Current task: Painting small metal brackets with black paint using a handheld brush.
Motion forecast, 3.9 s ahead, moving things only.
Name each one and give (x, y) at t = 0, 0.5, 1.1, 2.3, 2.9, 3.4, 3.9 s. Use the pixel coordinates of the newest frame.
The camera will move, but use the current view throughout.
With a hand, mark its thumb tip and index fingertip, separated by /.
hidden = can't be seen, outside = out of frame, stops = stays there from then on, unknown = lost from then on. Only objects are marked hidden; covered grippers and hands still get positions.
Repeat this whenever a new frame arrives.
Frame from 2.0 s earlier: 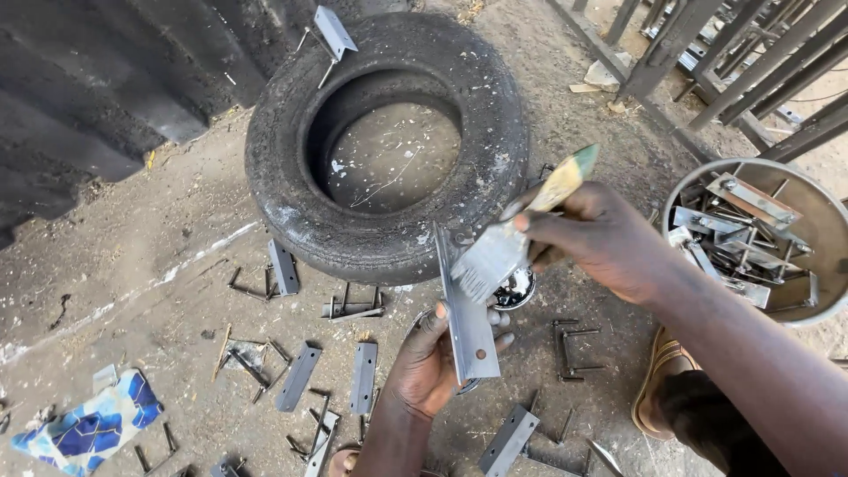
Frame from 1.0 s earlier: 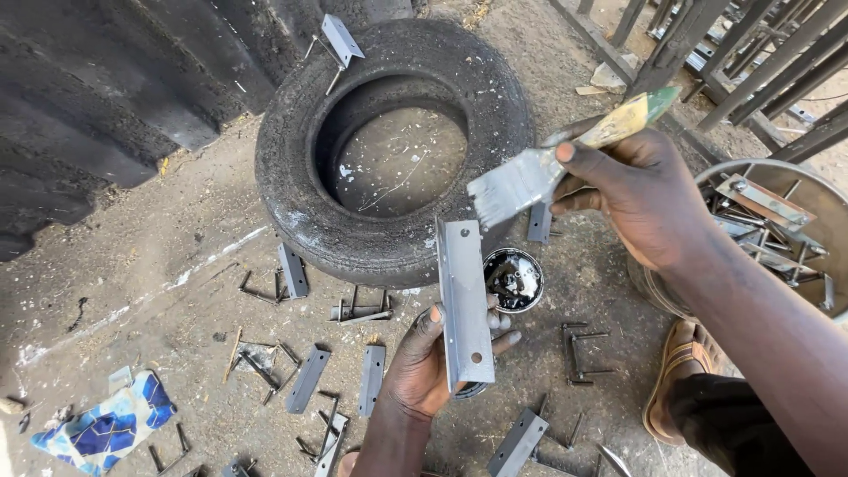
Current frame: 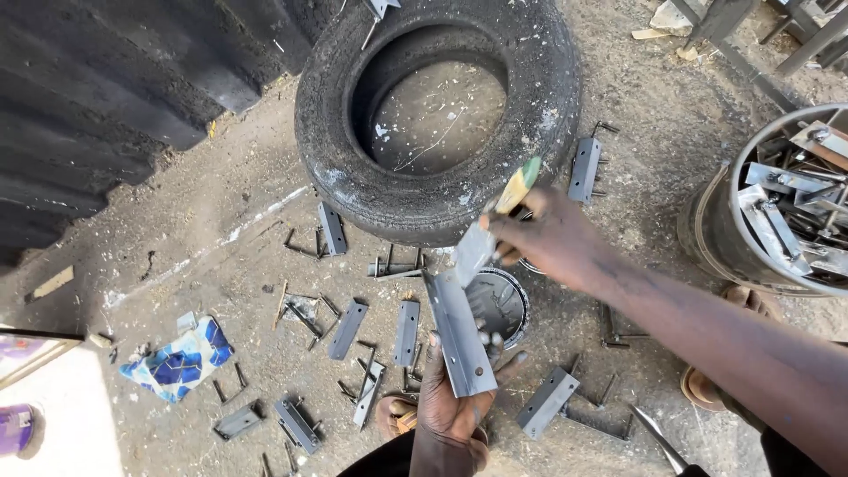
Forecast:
paintbrush with green-tipped wooden handle: (494, 221) (493, 208) (492, 196) (517, 191) (486, 233) (485, 255) (499, 283)
gray metal angle bracket with holes: (458, 333) (474, 326) (483, 326) (458, 310) (460, 305) (436, 298) (403, 287)
left hand: (439, 342)/(471, 317) (454, 339)/(484, 306) (458, 339)/(498, 310) (438, 325)/(475, 293) (434, 312)/(473, 283) (416, 308)/(449, 273) (401, 313)/(431, 266)
right hand: (487, 227)/(499, 217) (484, 214)/(485, 209) (480, 202)/(482, 205) (518, 201)/(503, 186) (486, 253)/(471, 233) (483, 266)/(470, 262) (499, 291)/(488, 290)

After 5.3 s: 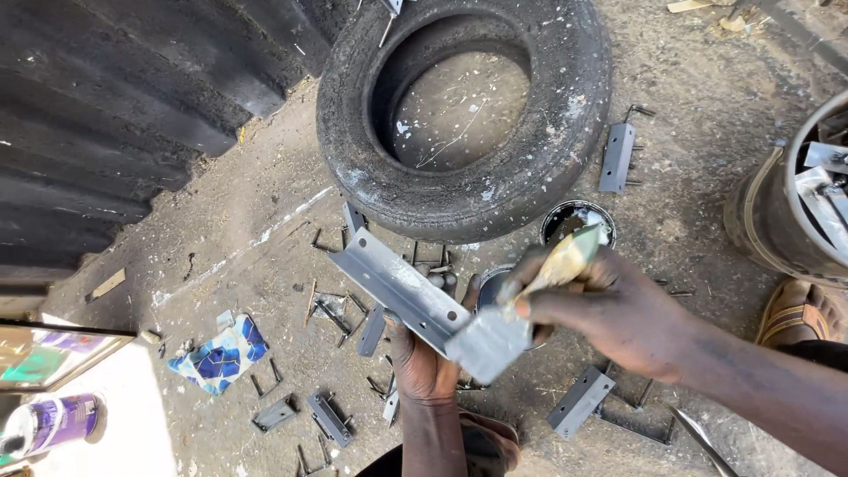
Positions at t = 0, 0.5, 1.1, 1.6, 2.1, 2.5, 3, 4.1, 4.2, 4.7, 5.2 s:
paintbrush with green-tipped wooden handle: (523, 299) (511, 282) (531, 289) (540, 243) (611, 130) (620, 136) (563, 204) (594, 177) (602, 164) (566, 209) (604, 155)
gray metal angle bracket with holes: (403, 290) (422, 276) (430, 274) (481, 281) (505, 287) (508, 282) (492, 278) (511, 285) (514, 282) (516, 277) (506, 275)
left hand: (398, 326)/(419, 271) (419, 306)/(445, 269) (425, 295)/(444, 264) (469, 304)/(489, 271) (513, 310)/(513, 290) (526, 309)/(506, 299) (504, 306)/(474, 292) (508, 309)/(486, 297) (514, 311)/(485, 297) (512, 305)/(488, 292) (510, 301)/(478, 297)
right hand: (525, 309)/(508, 300) (508, 307)/(494, 287) (526, 307)/(514, 303) (544, 267)/(522, 248) (596, 149)/(581, 135) (598, 156)/(591, 143) (559, 221)/(538, 206) (581, 177)/(589, 189) (589, 159)/(593, 172) (557, 212)/(577, 227) (596, 166)/(596, 174)

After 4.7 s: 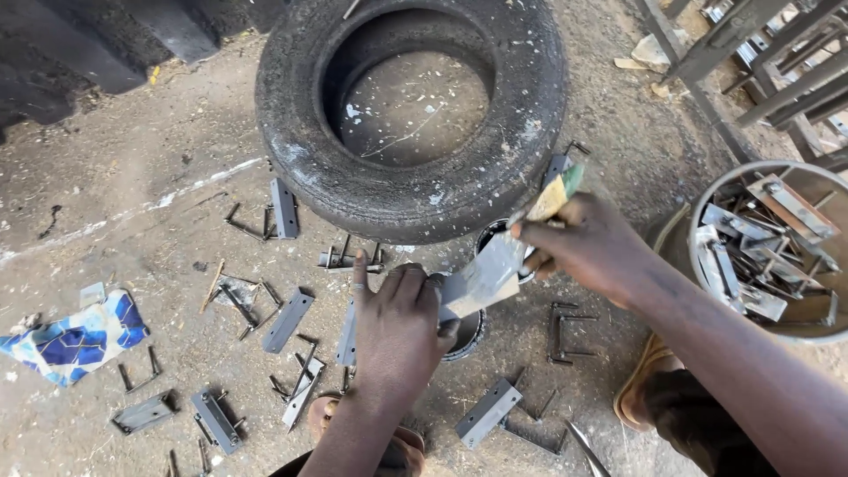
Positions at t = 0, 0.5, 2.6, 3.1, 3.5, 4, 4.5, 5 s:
paintbrush with green-tipped wooden handle: (526, 231) (571, 184) hidden hidden hidden (745, 189) (689, 227) (599, 279)
gray metal angle bracket with holes: (465, 291) (455, 288) (536, 329) stops
gray metal angle bracket with holes: (489, 412) (489, 412) (501, 402) (498, 410) (496, 413) (548, 355) (566, 302) (508, 279)
left hand: (453, 319)/(432, 303) (450, 314)/(419, 306) (498, 429)/(474, 401) (490, 435)/(467, 405) (501, 435)/(487, 419) (559, 380)/(550, 363) (530, 324)/(575, 302) (526, 319)/(480, 285)
right hand: (517, 232)/(533, 250) (563, 193)/(560, 201) unknown

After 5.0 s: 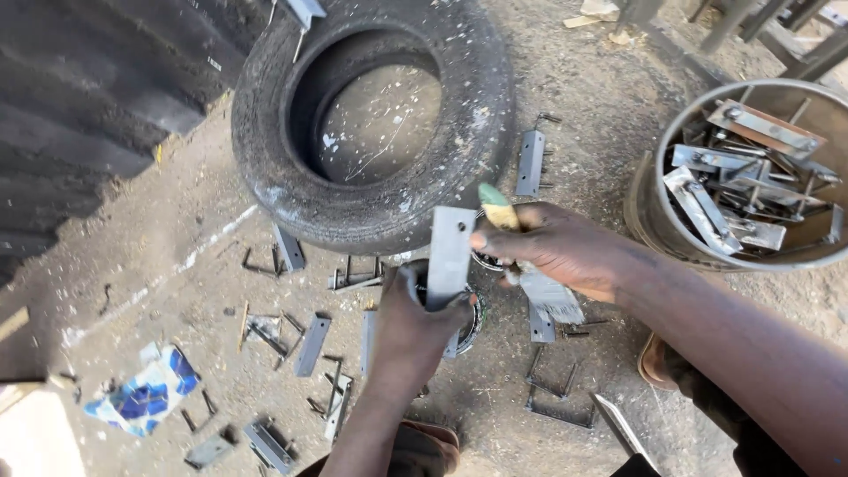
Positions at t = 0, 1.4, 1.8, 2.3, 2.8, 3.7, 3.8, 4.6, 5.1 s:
paintbrush with green-tipped wooden handle: (525, 254) (526, 230) (489, 193) (442, 305) (447, 296) (469, 174) (470, 173) (449, 179) (426, 192)
gray metal angle bracket with holes: (448, 272) (455, 327) (328, 257) (228, 257) (246, 245) (383, 275) (383, 274) (401, 293) (383, 297)
left hand: (476, 304)/(438, 280) (409, 339)/(484, 296) (306, 282)/(340, 258) (196, 283)/(241, 249) (221, 269)/(262, 247) (361, 269)/(395, 259) (365, 271)/(393, 260) (393, 301)/(411, 293) (372, 302)/(393, 289)
right hand: (471, 245)/(477, 232) (494, 226)/(479, 241) (481, 200)/(486, 213) (437, 311)/(461, 317) (446, 300)/(474, 314) (486, 168)/(477, 172) (486, 168)/(477, 170) (450, 185)/(439, 184) (432, 190)/(417, 189)

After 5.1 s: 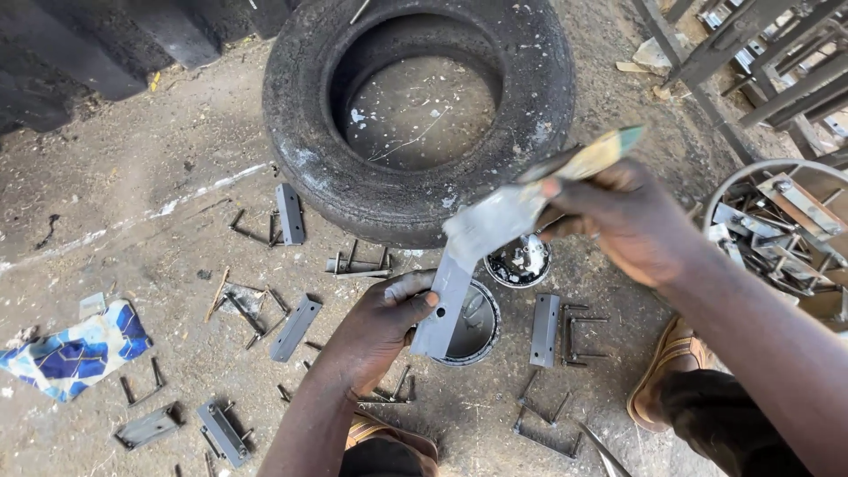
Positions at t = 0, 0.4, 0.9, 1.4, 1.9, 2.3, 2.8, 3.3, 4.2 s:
paintbrush with green-tipped wooden handle: (543, 189) (542, 174) (532, 186) (479, 199) (434, 197) (422, 204) (477, 203) (539, 226) (573, 264)
gray metal angle bracket with holes: (445, 291) (446, 269) (399, 230) (368, 210) (342, 189) (348, 191) (348, 192) (360, 190) (420, 266)
left hand: (438, 294)/(452, 285) (436, 284)/(444, 263) (410, 259)/(393, 238) (290, 219)/(344, 199) (238, 222)/(317, 192) (236, 223)/(316, 185) (235, 220)/(307, 189) (238, 215)/(310, 187) (338, 220)/(402, 240)
right hand: (553, 189)/(533, 184) (550, 178)/(529, 162) (536, 191)/(539, 179) (481, 207)/(493, 195) (422, 208)/(426, 182) (418, 216)/(419, 187) (477, 211)/(481, 183) (519, 233)/(524, 214) (596, 271)/(577, 257)

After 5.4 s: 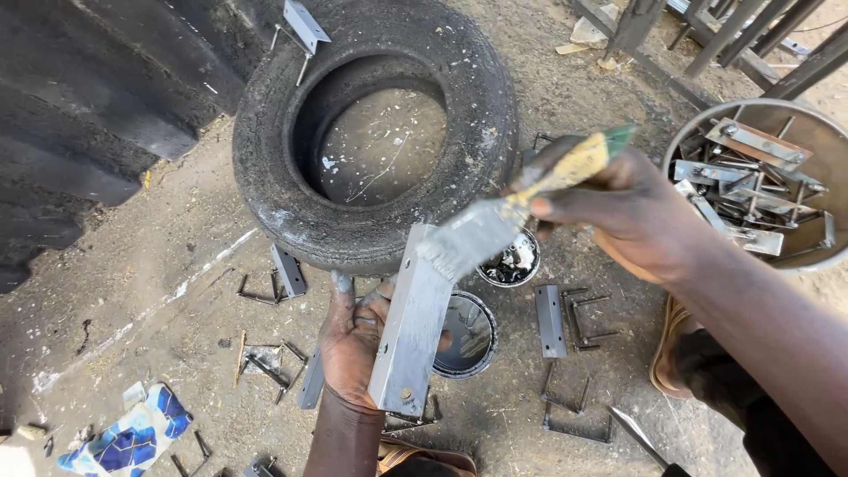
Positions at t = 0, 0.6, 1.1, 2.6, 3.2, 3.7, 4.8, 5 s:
paintbrush with green-tipped wooden handle: (523, 203) (499, 307) (516, 213) (511, 251) (520, 215) (525, 270) (568, 190) (500, 313)
gray metal angle bracket with holes: (413, 321) (395, 284) (398, 278) (376, 258) (389, 261) (406, 276) (444, 302) (415, 272)
left hand: (337, 279)/(411, 279) (318, 271)/(368, 272) (355, 270)/(381, 259) (343, 271)/(359, 247) (352, 275)/(365, 249) (380, 283)/(390, 261) (408, 292)/(423, 274) (387, 279)/(410, 257)
right hand: (548, 197)/(532, 183) (499, 325)/(475, 311) (533, 234)/(522, 202) (528, 236)/(531, 236) (529, 237)/(520, 222) (539, 272)/(514, 262) (556, 219)/(544, 202) (523, 332)/(487, 321)

